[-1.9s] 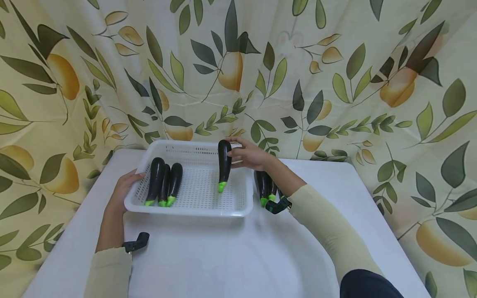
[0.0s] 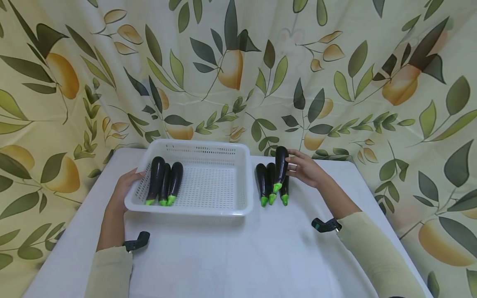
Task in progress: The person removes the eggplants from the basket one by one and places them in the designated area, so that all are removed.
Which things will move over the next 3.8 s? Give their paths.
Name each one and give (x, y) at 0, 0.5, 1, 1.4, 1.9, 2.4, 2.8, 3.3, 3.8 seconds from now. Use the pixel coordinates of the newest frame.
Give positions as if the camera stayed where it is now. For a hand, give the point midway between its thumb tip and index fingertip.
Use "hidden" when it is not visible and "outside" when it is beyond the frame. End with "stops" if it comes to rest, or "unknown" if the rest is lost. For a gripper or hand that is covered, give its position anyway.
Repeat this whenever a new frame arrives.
dark purple eggplant with green stem: (281, 168) (292, 174) (299, 177) (298, 181) (297, 182) (294, 183) stops
right hand: (293, 155) (305, 161) (311, 166) (310, 170) (310, 171) (308, 171) (307, 170) (311, 168) (311, 158)

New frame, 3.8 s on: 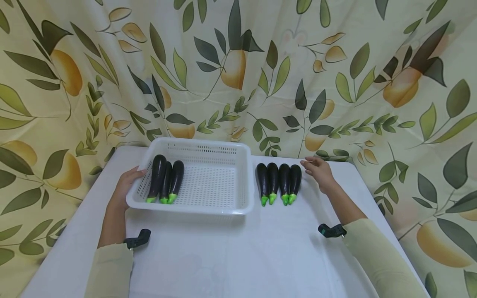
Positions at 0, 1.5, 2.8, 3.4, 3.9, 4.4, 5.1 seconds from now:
right hand: (312, 159) (271, 149) (225, 147) (214, 143) (205, 149) (199, 155) (195, 166)

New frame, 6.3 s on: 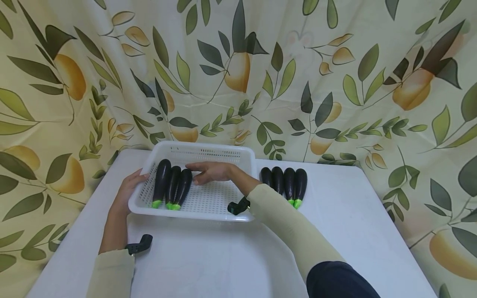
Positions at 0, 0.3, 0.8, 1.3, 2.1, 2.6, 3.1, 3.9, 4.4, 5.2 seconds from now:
dark purple eggplant with green stem: (183, 188) (185, 188) (183, 183) (193, 185) (193, 181) (210, 169) (218, 168) (243, 172) (254, 175) (280, 174)
right hand: (199, 175) (201, 176) (201, 174) (198, 166) (200, 163) (219, 152) (228, 150) (255, 154) (267, 157) (292, 158)

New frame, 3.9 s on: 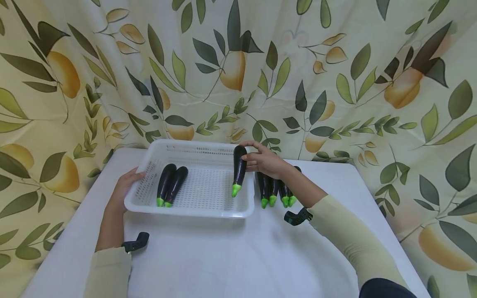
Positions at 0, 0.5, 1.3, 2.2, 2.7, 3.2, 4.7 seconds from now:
dark purple eggplant with green stem: (239, 170) (251, 173) (277, 173) (301, 176) (308, 180) (309, 184) (307, 185)
right hand: (251, 152) (263, 154) (287, 156) (311, 159) (316, 165) (320, 172) (321, 159)

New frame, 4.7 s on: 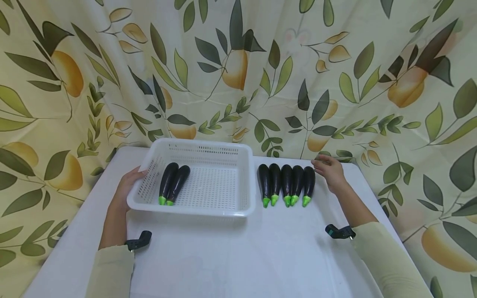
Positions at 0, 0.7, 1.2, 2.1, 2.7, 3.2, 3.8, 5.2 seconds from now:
right hand: (323, 159) (291, 157) (265, 153) (225, 152) (218, 147) (209, 153) (204, 163) (205, 184)

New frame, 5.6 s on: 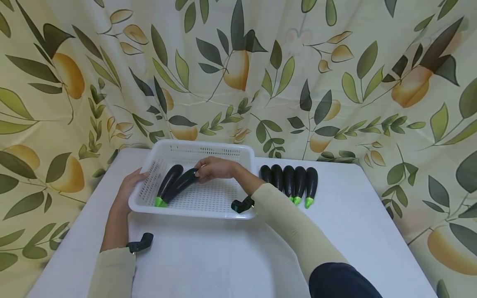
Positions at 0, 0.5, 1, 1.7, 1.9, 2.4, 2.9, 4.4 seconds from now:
dark purple eggplant with green stem: (180, 185) (194, 183) (194, 184) (197, 180) (198, 177) (207, 168) (226, 160) (280, 160)
right hand: (205, 174) (205, 165) (203, 170) (205, 165) (205, 161) (214, 151) (229, 144) (288, 144)

